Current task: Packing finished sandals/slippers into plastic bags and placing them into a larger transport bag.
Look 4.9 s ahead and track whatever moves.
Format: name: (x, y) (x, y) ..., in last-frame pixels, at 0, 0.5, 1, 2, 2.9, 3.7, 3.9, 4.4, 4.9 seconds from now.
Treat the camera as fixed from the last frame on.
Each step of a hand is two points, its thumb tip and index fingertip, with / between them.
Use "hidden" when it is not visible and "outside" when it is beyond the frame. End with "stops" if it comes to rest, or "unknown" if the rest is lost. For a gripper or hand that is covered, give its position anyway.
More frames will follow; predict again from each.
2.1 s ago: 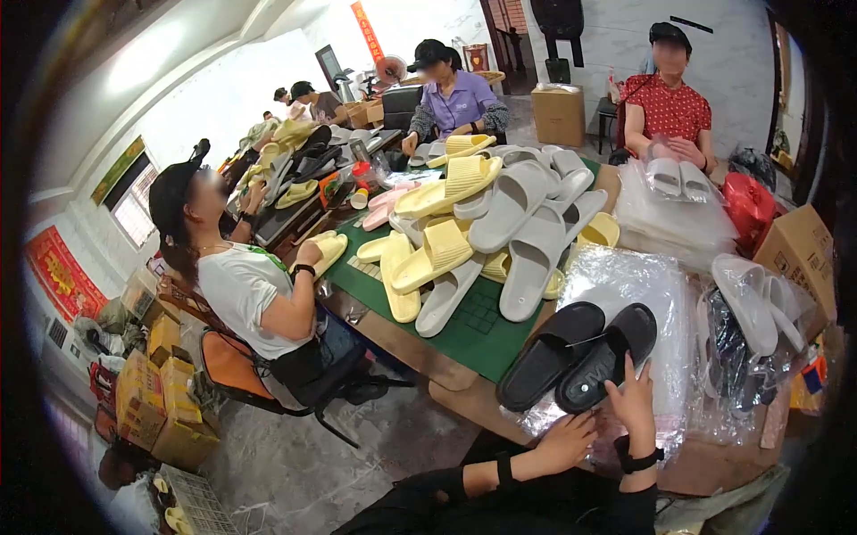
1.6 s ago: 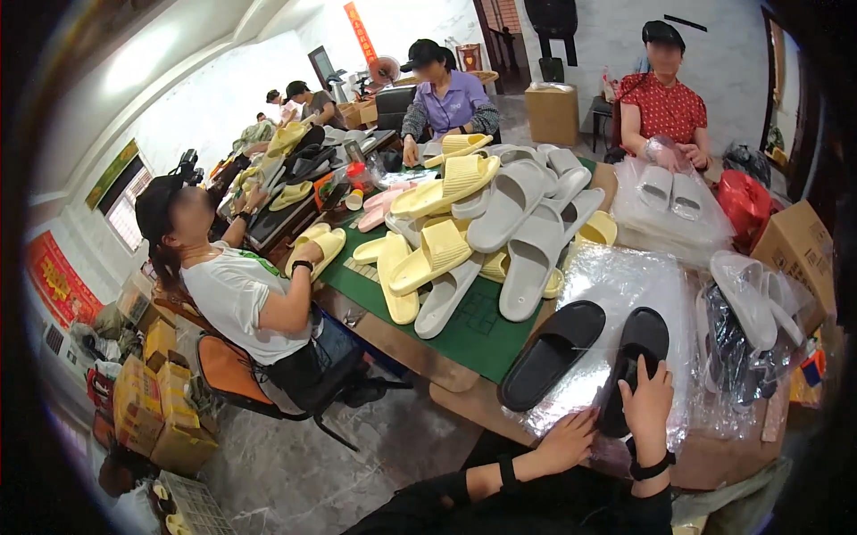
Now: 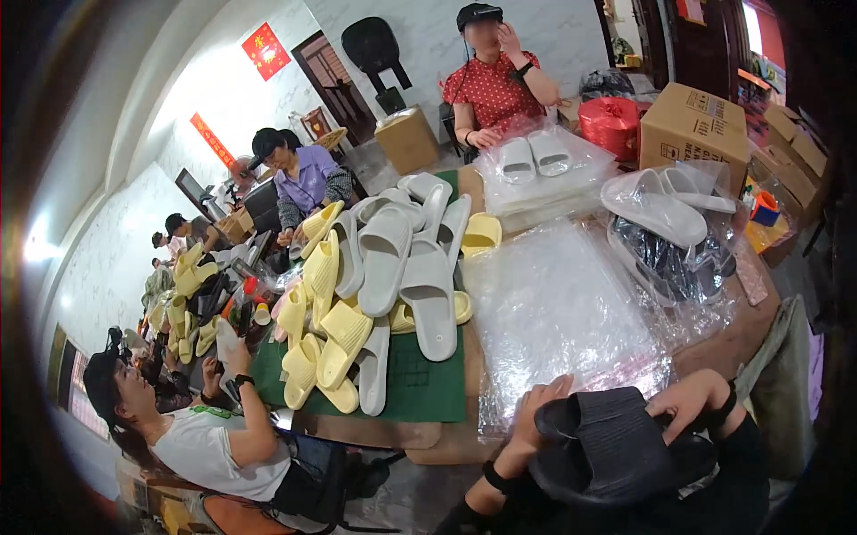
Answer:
pair of black slippers: (616, 444) (597, 403) (612, 376) (582, 341) (553, 327) (557, 327) (552, 318) (550, 319) (550, 329)
clear plastic bag: (562, 328) (563, 310) (559, 320) (570, 328) (559, 334) (553, 336) stops
left hand: (572, 410)/(571, 372) (527, 376)/(526, 363) (573, 381)/(570, 380) (577, 415)/(573, 387) (534, 400)/(496, 391) (542, 405)/(528, 388) (545, 409)/(534, 389) (548, 407)/(536, 384) (557, 405)/(557, 390)
right hand: (658, 445)/(636, 446) (613, 433)/(617, 411) (600, 414)/(610, 397) (603, 395)/(612, 350) (603, 384)/(592, 349) (565, 411)/(568, 405) (561, 413)/(558, 384) (562, 427)/(555, 400) (580, 421)/(573, 367)

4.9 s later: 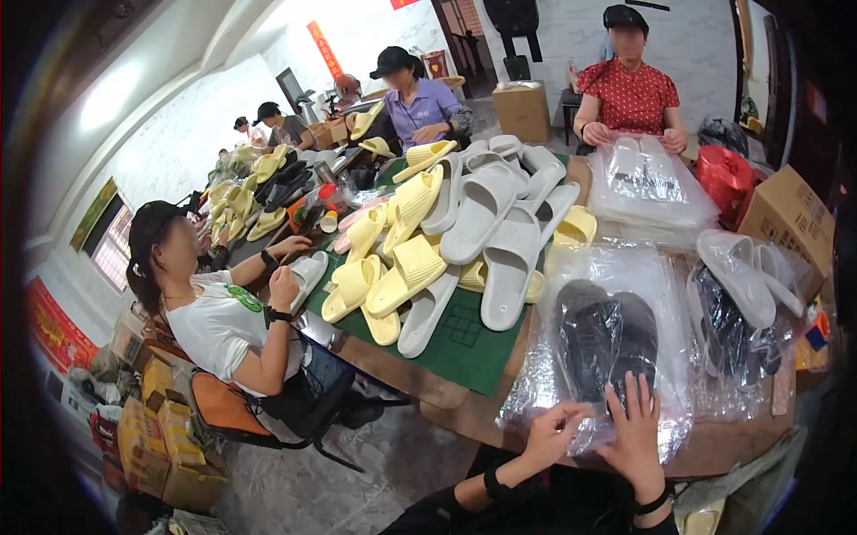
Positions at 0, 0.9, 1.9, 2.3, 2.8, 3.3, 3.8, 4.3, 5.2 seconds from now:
pair of black slippers: (607, 345) (605, 384) (749, 280) (753, 277) (780, 243) hidden hidden hidden hidden
clear plastic bag: (600, 350) (583, 383) (746, 286) (749, 287) (770, 241) hidden hidden hidden hidden
bagged pair of gray slippers: (749, 276) (749, 276) hidden hidden (755, 287) (800, 411) hidden (735, 529) outside
left hand: (580, 420)/(585, 406) (583, 447)/(588, 426) (588, 440)/(593, 413) (599, 441)/(604, 410) (663, 473)/(680, 449) outside/(692, 523) (640, 534)/(643, 531) outside (639, 529)/(642, 526)
right hand: (593, 445)/(613, 390) (653, 419)/(651, 399) (750, 348)/(762, 303) (763, 342)/(765, 320) (819, 310)/(825, 297) unknown

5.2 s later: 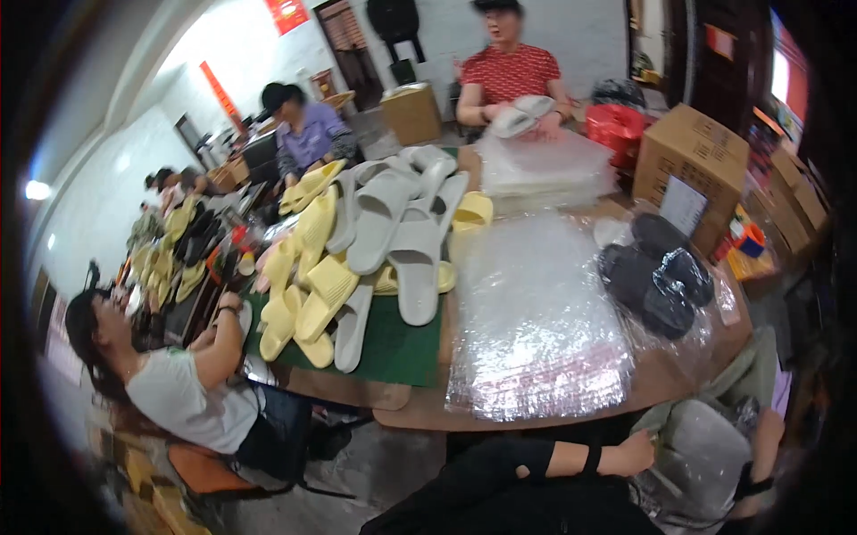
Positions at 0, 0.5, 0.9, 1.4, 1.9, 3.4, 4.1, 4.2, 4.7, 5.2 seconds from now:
bagged pair of gray slippers: (703, 455) (679, 440) (689, 440) (701, 449) (702, 438) stops
bagged pair of black slippers: (656, 274) (656, 274) (656, 274) (656, 274) (656, 274) (656, 272) (725, 251) (790, 321) (700, 461) (721, 428)
left hand: (633, 467)/(635, 464) (658, 468)/(657, 462) (653, 471)/(652, 465) (648, 459)/(654, 458) (635, 465)/(647, 467) (631, 474)/(641, 473) (629, 463)/(653, 451) (629, 460)/(648, 453) (637, 471)/(649, 474) (636, 468)/(651, 468)
right hand: (762, 424)/(763, 422) (710, 432)/(707, 419) (726, 409)/(723, 403) (741, 437)/(743, 442) (701, 420)/(702, 417) (637, 325)/(659, 262) (777, 293)/(782, 273) (818, 365)/(826, 344) (748, 435)/(747, 427) (674, 479)/(676, 477)

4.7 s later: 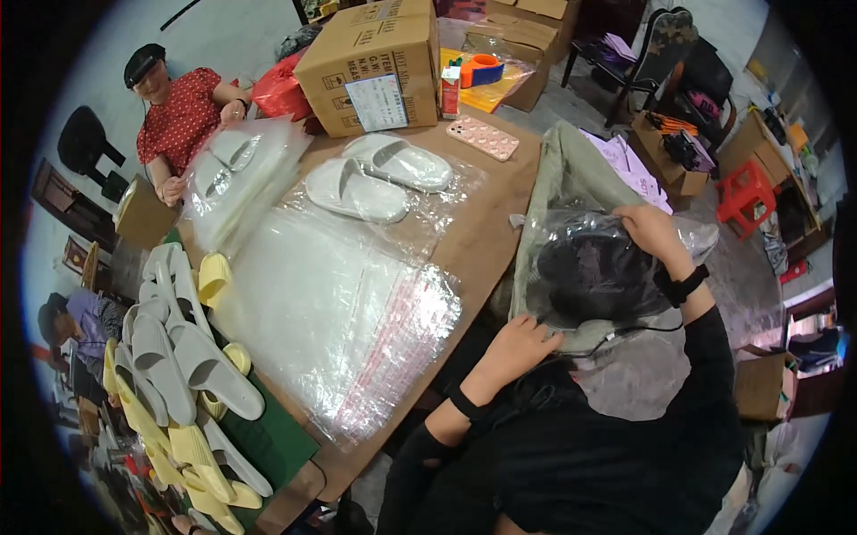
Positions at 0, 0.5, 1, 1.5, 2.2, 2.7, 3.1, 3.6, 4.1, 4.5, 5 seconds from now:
bagged pair of black slippers: (600, 272) (591, 232) hidden hidden hidden hidden hidden hidden hidden hidden hidden
bagged pair of white slippers: (376, 177) (376, 177) (372, 176) (373, 166) (594, 284) (577, 277) (596, 291) (564, 254) stops
stack of clear plastic bags: (341, 321) (341, 321) (341, 321) (341, 321) (341, 321) (341, 321) (341, 321) (335, 308) (340, 309) (332, 290) (327, 286)
left hand: (545, 343)/(558, 335) (541, 340)/(555, 329) (542, 335)/(551, 309) (505, 332)/(518, 314) (517, 328)/(533, 314) (524, 321)/(535, 308) (495, 315)/(489, 284) (337, 362)/(298, 356) (323, 366)/(283, 366) (326, 339)/(301, 337) (384, 316)/(326, 305)
right hand: (625, 221)/(617, 216) (592, 303)/(592, 299) (401, 214)/(396, 176) (407, 160)/(408, 149) (619, 224)/(621, 219) (599, 236)/(598, 225) (553, 300)/(545, 289) (364, 260)/(362, 227) (402, 278)/(403, 246) (379, 242)/(367, 227) (366, 511)/(328, 497)

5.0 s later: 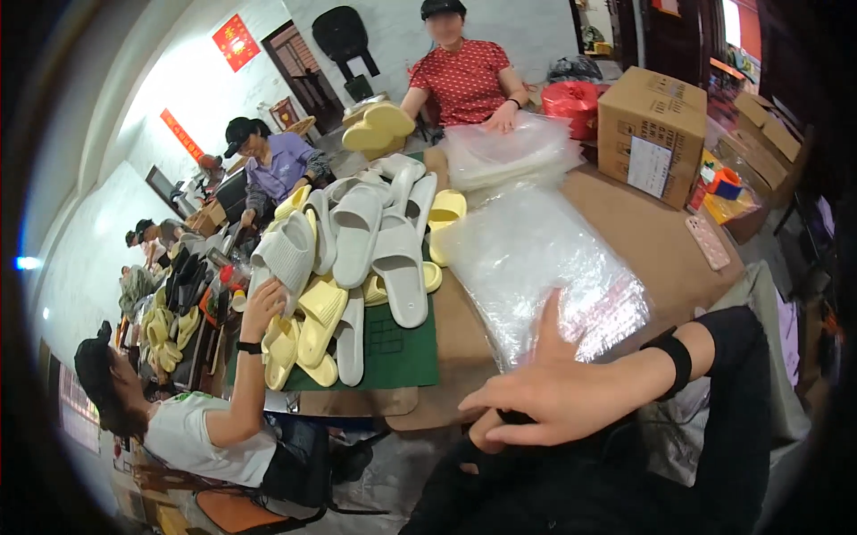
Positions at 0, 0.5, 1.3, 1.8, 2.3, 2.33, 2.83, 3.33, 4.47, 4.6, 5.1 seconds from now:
pair of gray ribbed slippers: (284, 261) (284, 261) (284, 261) (284, 261) (284, 261) (284, 261) (263, 275) (272, 282) (508, 297) stops
left hand: (574, 327)/(543, 289) (695, 382)/(698, 381) (646, 415)/(647, 398) (628, 423)/(630, 407) (376, 301)/(361, 288) (358, 296)/(342, 286) (245, 268)/(238, 285) (258, 266)/(266, 267) (537, 274)/(521, 242) (580, 339)/(578, 306) (578, 367)/(567, 335)
right hand: (494, 440)/(469, 412) (459, 336)/(440, 297) (531, 255)/(525, 243) (548, 317)/(543, 293) (551, 356)/(543, 317) (552, 355)/(544, 317) (546, 362)/(539, 324) (545, 365)/(543, 329) (548, 360)/(545, 330) (556, 359)/(547, 331) (571, 329)/(557, 316)

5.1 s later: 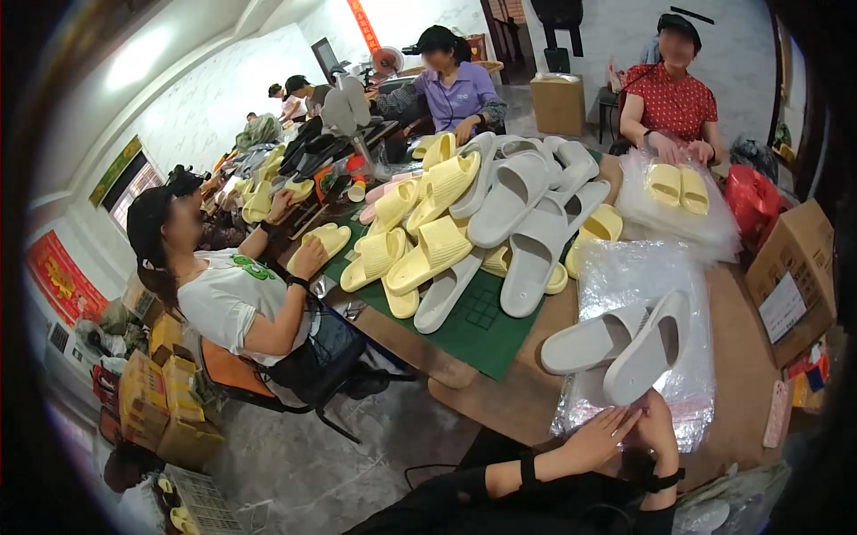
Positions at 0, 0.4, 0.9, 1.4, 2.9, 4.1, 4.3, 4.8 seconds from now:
pair of gray ribbed slippers: (621, 344) (621, 344) (644, 317) (657, 332) (617, 465) (658, 447) (631, 457) (662, 411)
left hand: (617, 445)/(631, 412) (620, 439)/(634, 416) (617, 442)/(631, 417) (620, 440)/(635, 417) (593, 438)/(605, 421) (622, 375)/(632, 366) (618, 381)/(633, 370) (634, 414)/(658, 403)
right hand: (637, 408)/(635, 388) (687, 363)/(674, 360) (690, 350)/(690, 321) (699, 338)/(702, 321) (645, 498)/(628, 460) (668, 478)/(663, 466) (646, 488)/(647, 477) (661, 435)/(666, 428)

